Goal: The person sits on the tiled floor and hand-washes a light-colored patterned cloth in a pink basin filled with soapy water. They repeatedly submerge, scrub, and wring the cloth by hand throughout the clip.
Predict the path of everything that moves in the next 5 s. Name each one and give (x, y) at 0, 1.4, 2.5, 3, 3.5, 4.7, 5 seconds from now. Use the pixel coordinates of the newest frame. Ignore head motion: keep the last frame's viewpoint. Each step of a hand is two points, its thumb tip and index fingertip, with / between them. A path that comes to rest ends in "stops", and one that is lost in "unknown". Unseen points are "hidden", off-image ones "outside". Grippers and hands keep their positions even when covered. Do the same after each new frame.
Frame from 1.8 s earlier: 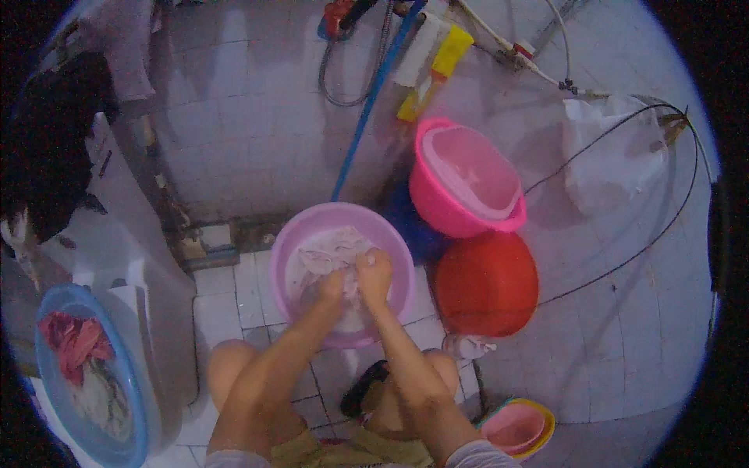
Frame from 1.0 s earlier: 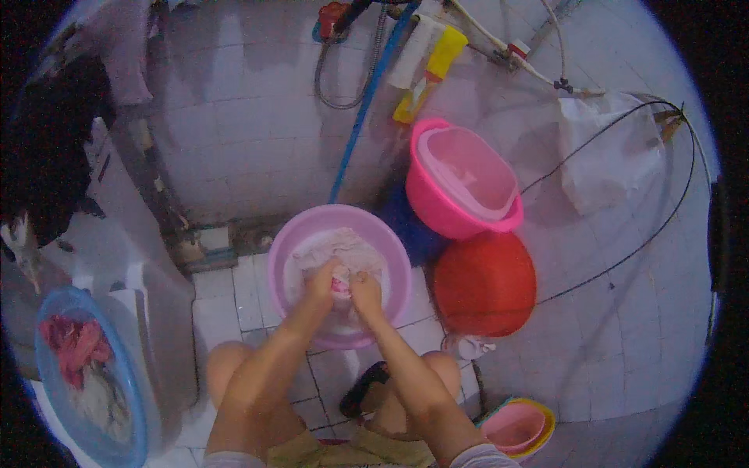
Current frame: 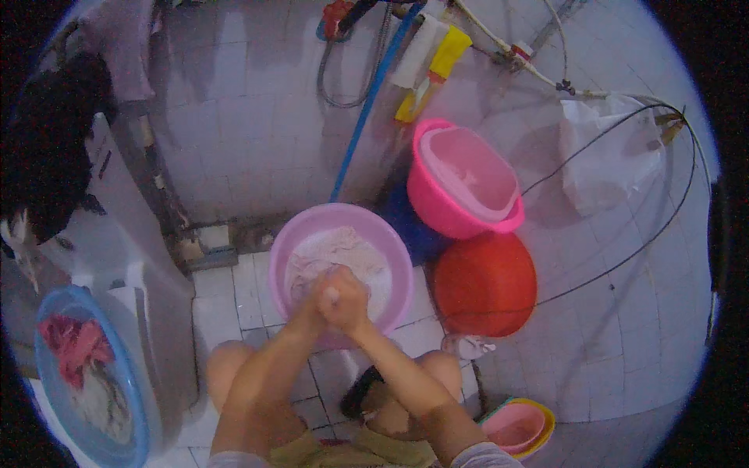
light pink patterned cloth: (337, 260) (338, 259) (359, 277) (362, 274) (360, 275) (340, 269) (339, 268)
left hand: (337, 283)/(344, 273) (347, 270)/(359, 271) (351, 258)/(359, 265) (340, 254)/(349, 253) (344, 264)/(346, 261) (334, 275)/(322, 266) (319, 271)/(309, 265)
right hand: (322, 293)/(324, 283) (345, 272)/(346, 269) (366, 281)/(361, 274) (372, 276)/(366, 272) (377, 277)/(367, 273) (352, 283)/(348, 269) (350, 287)/(347, 269)

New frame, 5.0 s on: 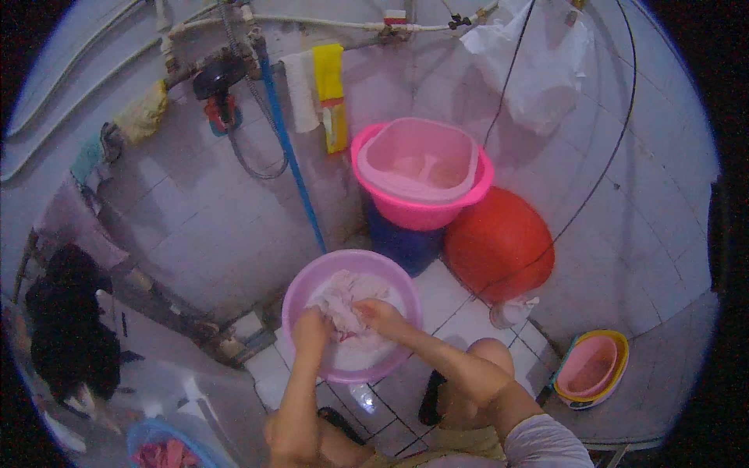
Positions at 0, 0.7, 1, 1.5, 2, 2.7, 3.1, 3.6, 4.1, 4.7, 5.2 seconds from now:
left hand: (329, 319)/(319, 317) (339, 328)/(334, 321) (348, 344)/(352, 333) (335, 336)/(326, 312) (336, 314)/(358, 305) (363, 378)/(346, 325) (344, 316)/(345, 308) (347, 340)/(338, 311) (344, 340)/(345, 319) (339, 398)/(349, 369) (314, 366)/(323, 352)
right hand: (363, 319)/(354, 305) (390, 318)/(379, 311) (421, 346)/(401, 342) (384, 339)/(369, 321) (375, 308)/(350, 289) (393, 382)/(377, 331) (351, 321)/(350, 306) (377, 337)/(368, 323) (371, 341)/(361, 325) (442, 399)/(416, 380) (443, 346)/(431, 335)

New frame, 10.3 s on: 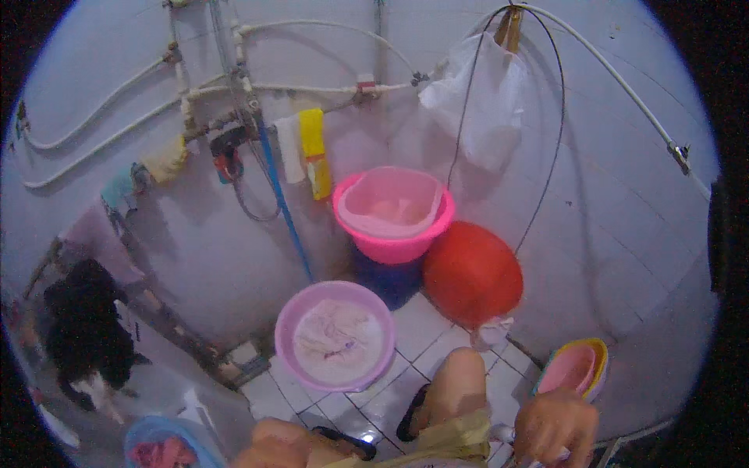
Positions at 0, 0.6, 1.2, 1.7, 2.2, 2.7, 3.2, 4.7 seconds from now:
left hand: outside (327, 364)/(327, 358) (294, 341)/(310, 342) (292, 339)/(303, 336) (296, 346)/(311, 338) (298, 340)/(312, 334) (310, 346)/(313, 341) (316, 358)/(316, 359)
right hand: (569, 454)/outside (366, 364)/(362, 343) (311, 364)/(309, 352) (348, 361)/(352, 351) (328, 369)/(334, 352) (327, 364)/(322, 343) (354, 356)/(351, 338) (345, 364)/(337, 349)

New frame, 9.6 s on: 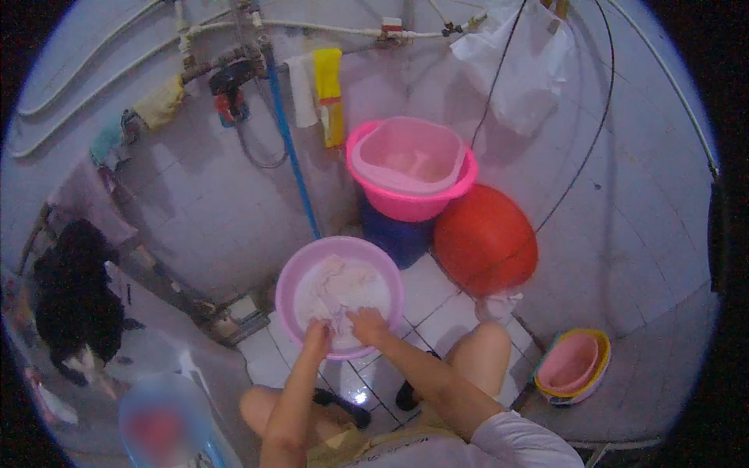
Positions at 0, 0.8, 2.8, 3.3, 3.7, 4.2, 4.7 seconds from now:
left hand: (328, 323)/(324, 320) (329, 319)/(326, 317) (315, 314)/(321, 314) stops
right hand: (356, 329)/(350, 313) (356, 327)/(351, 313) (351, 318)/(354, 304) (356, 316)/(354, 302) (359, 313)/(355, 306) stops

